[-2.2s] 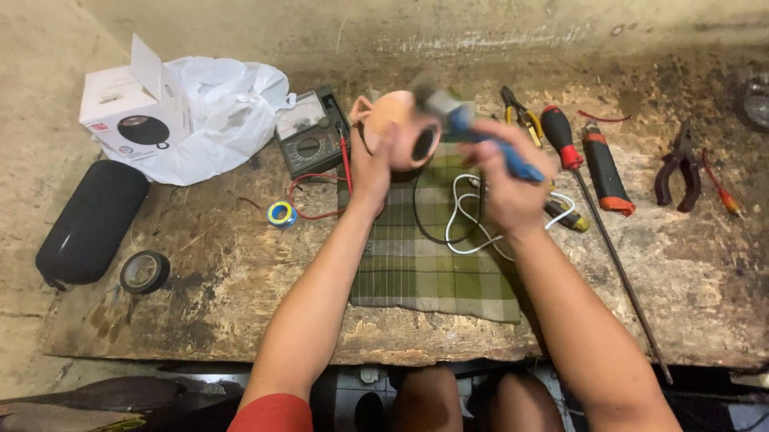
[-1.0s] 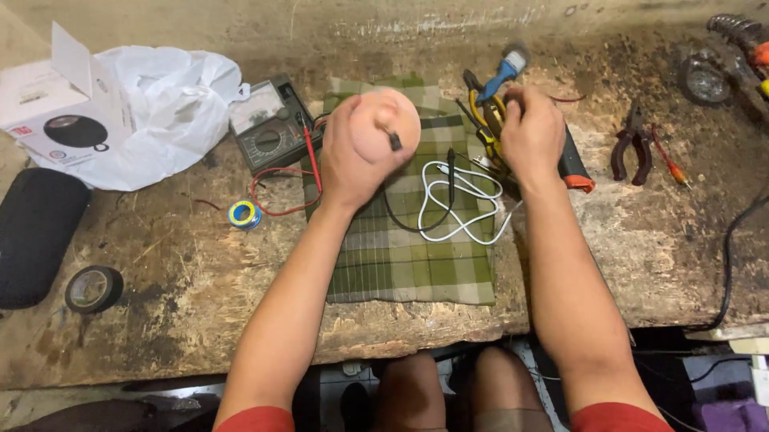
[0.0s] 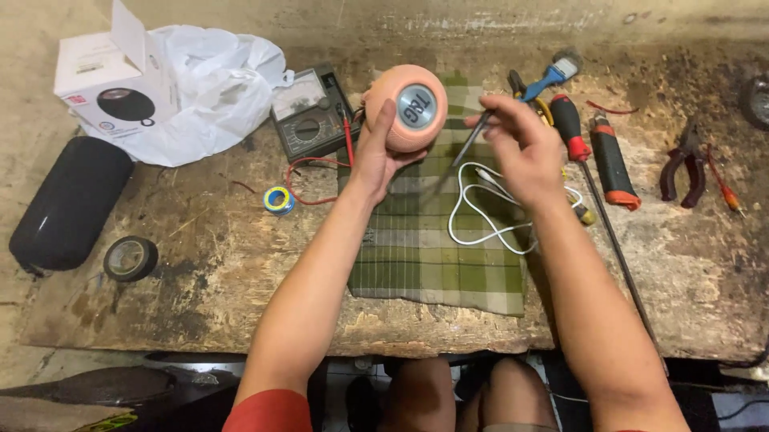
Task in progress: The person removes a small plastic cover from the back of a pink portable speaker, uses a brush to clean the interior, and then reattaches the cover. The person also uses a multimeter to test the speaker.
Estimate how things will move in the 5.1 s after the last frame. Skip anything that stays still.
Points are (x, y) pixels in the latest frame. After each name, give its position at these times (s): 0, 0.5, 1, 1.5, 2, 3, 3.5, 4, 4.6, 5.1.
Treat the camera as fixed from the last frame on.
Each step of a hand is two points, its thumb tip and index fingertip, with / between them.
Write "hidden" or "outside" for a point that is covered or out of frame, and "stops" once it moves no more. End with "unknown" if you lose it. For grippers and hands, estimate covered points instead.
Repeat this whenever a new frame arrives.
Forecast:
pink round portable speaker: (406, 108) (419, 117) (419, 123) (432, 116) (431, 111) (420, 90) (414, 95) (421, 100) (430, 133) (431, 135)
blue-handled paintbrush: (550, 77) (550, 77) (550, 77) (550, 77) (550, 77) (558, 73) (523, 92) (488, 124) (491, 146) (484, 138)
black multimeter probe with lead: (472, 136) (469, 120) (477, 126) (482, 124) (474, 125) (476, 136) stops
left hand: (389, 98)/(389, 102) (429, 109)/(402, 108) (427, 103)/(398, 108) (440, 91)/(415, 108) (440, 105)/(401, 109) (414, 94)/(389, 89) (408, 86)/(385, 94) (421, 95)/(389, 91) (418, 123)/(388, 107) (428, 130)/(395, 115)
right hand: (490, 131)/(483, 103) (463, 114)/(459, 104) (468, 125)/(463, 108) (467, 112)/(462, 99) (462, 119)/(457, 112) (505, 97)/(520, 90) (535, 71)/(543, 78) (474, 108)/(470, 98) (470, 127)/(477, 148) unknown

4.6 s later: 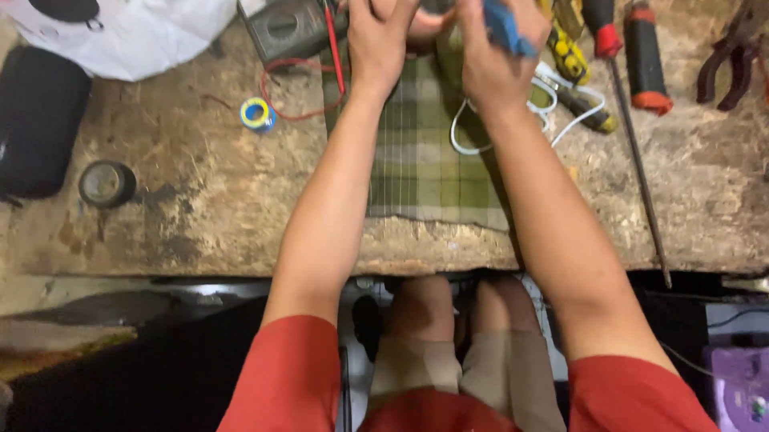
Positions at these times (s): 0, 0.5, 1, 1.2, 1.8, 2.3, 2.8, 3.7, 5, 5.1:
pink round portable speaker: (427, 14) (427, 17) outside outside outside outside outside outside outside outside
blue-handled paintbrush: (500, 24) (495, 7) outside outside outside outside outside outside outside outside
black multimeter probe with lead: (481, 1) (481, 1) (481, 1) (481, 1) (481, 1) (481, 1) (481, 1) (481, 1) outside outside
left hand: outside (423, 7)/outside outside outside outside outside outside (450, 8)/outside (444, 7)/outside (441, 11)/outside

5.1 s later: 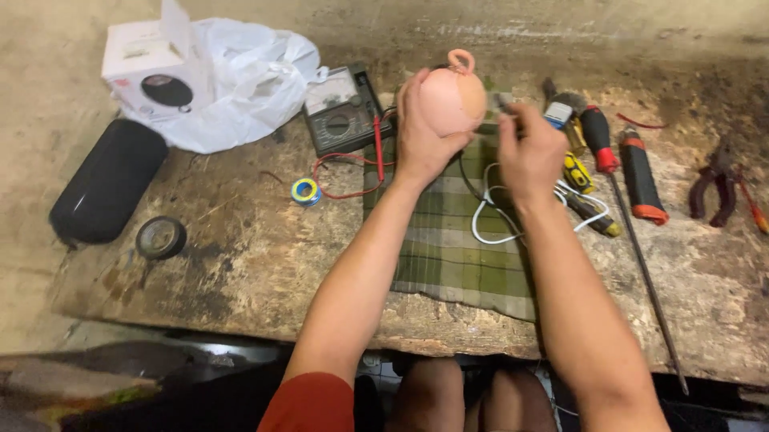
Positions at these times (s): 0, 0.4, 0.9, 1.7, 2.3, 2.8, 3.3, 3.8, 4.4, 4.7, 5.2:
pink round portable speaker: (452, 101) (473, 103) (475, 111) (464, 115) (470, 116) (458, 109) stops
black multimeter probe with lead: (506, 108) hidden hidden hidden hidden (511, 138) (511, 138) hidden hidden hidden hidden
black and orange utility knife: (639, 176) (639, 176) (639, 176) (639, 176) (639, 176) (645, 186) (636, 81) (532, 140) stops
left hand: (469, 134)/(425, 74) (471, 119)/(446, 75) (480, 118)/(454, 76) (458, 93)/(445, 76) (486, 128)/(444, 88) (462, 102)/(432, 76) (463, 103)/(436, 74) stops
right hand: (504, 118)/(508, 110) (508, 104)/(506, 88) (494, 118)/(518, 91) (489, 122)/(501, 89) (528, 109)/(521, 109) (592, 132)/(587, 114) (638, 94)/(636, 73) (502, 124)/(499, 119) stops

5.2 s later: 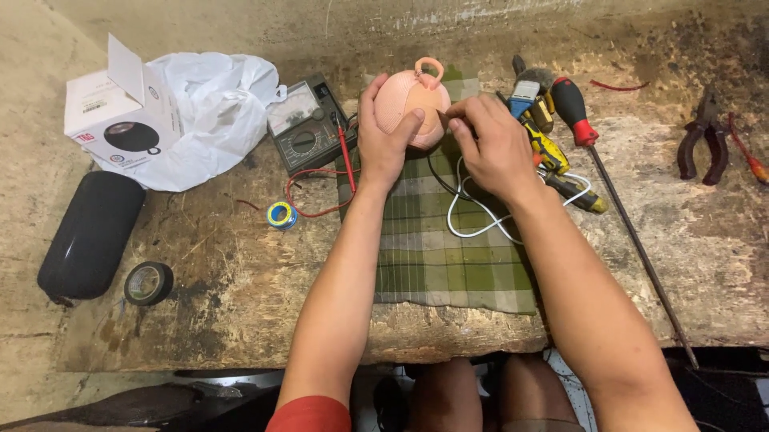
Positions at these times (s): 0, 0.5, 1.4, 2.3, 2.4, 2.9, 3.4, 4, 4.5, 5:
right hand: (454, 121)/(452, 115) (459, 108)/(463, 103) (456, 119)/(453, 114) (455, 121)/(453, 114) (455, 120)/(452, 114) (456, 121)/(454, 114) (453, 123)/(453, 116) (463, 120)/(458, 115) (454, 121)/(452, 116) (445, 120)/(450, 116)

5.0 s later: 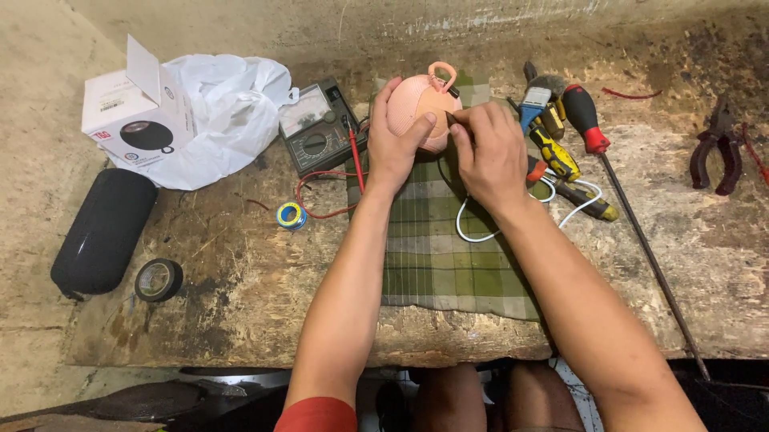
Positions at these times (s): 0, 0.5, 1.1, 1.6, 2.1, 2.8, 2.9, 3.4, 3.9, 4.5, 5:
pink round portable speaker: (424, 114) (427, 115) (433, 121) (427, 132) (431, 133) (421, 136) stops
black and orange utility knife: (497, 143) (513, 139) (522, 131) (516, 135) (526, 134) (540, 132) (540, 132) (540, 132) (536, 142) (532, 151) (539, 142)
left hand: (430, 117)/(400, 82) (432, 119)/(403, 82) (444, 135)/(409, 85) (435, 110)/(408, 98) (440, 133)/(424, 96) (429, 111)/(408, 99) stops
right hand: (456, 125)/(461, 120) (475, 110)/(480, 91) (481, 97)/(479, 95) (467, 113)/(474, 104) (472, 110)/(478, 112) (448, 140)/(442, 126) (446, 140)/(442, 127) (452, 135)/(442, 125) (446, 133)/(446, 122) (451, 132)/(450, 121) (493, 110)/(490, 102)

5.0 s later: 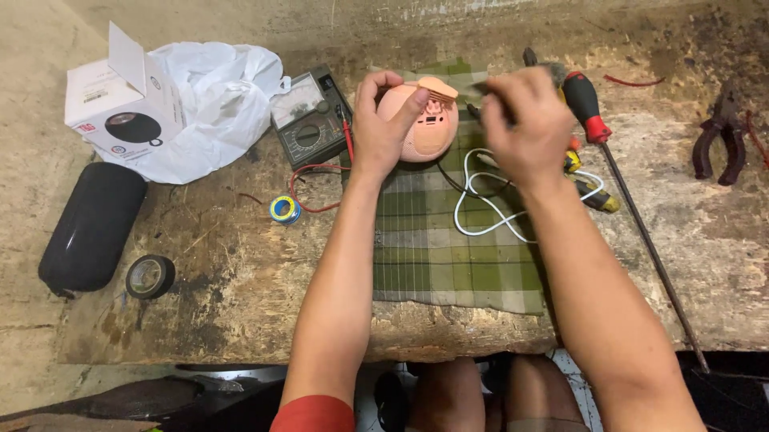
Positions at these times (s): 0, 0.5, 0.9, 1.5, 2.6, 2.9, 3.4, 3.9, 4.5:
left hand: (423, 94)/(402, 84) (414, 99)/(401, 79) (406, 96)/(401, 80) (407, 97)/(400, 79) (406, 101)/(401, 82) (410, 101)/(403, 81) (438, 137)/(395, 86) (443, 144)/(395, 89) (439, 138)/(399, 88)
right hand: (490, 96)/(487, 88) (457, 104)/(454, 94) (440, 123)/(440, 103) (437, 117)/(440, 105) (442, 123)/(448, 113) (441, 126)/(446, 108) (447, 114)/(444, 106) (447, 124)/(450, 120) (448, 120)/(450, 122)

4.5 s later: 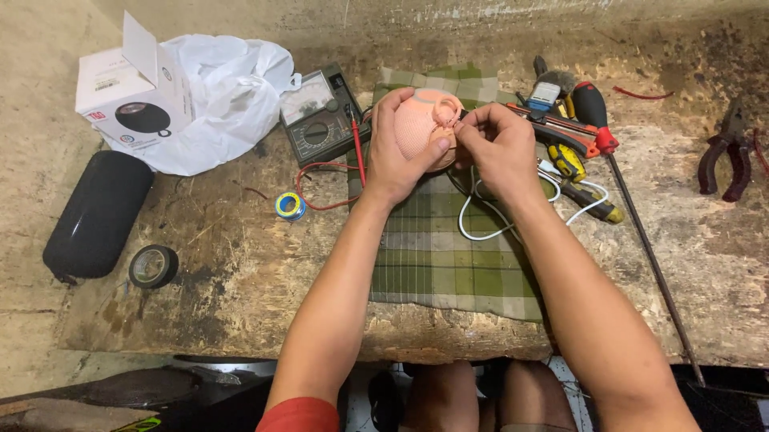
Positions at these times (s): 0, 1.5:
left hand: (449, 146)/(411, 93) (432, 130)/(409, 90)

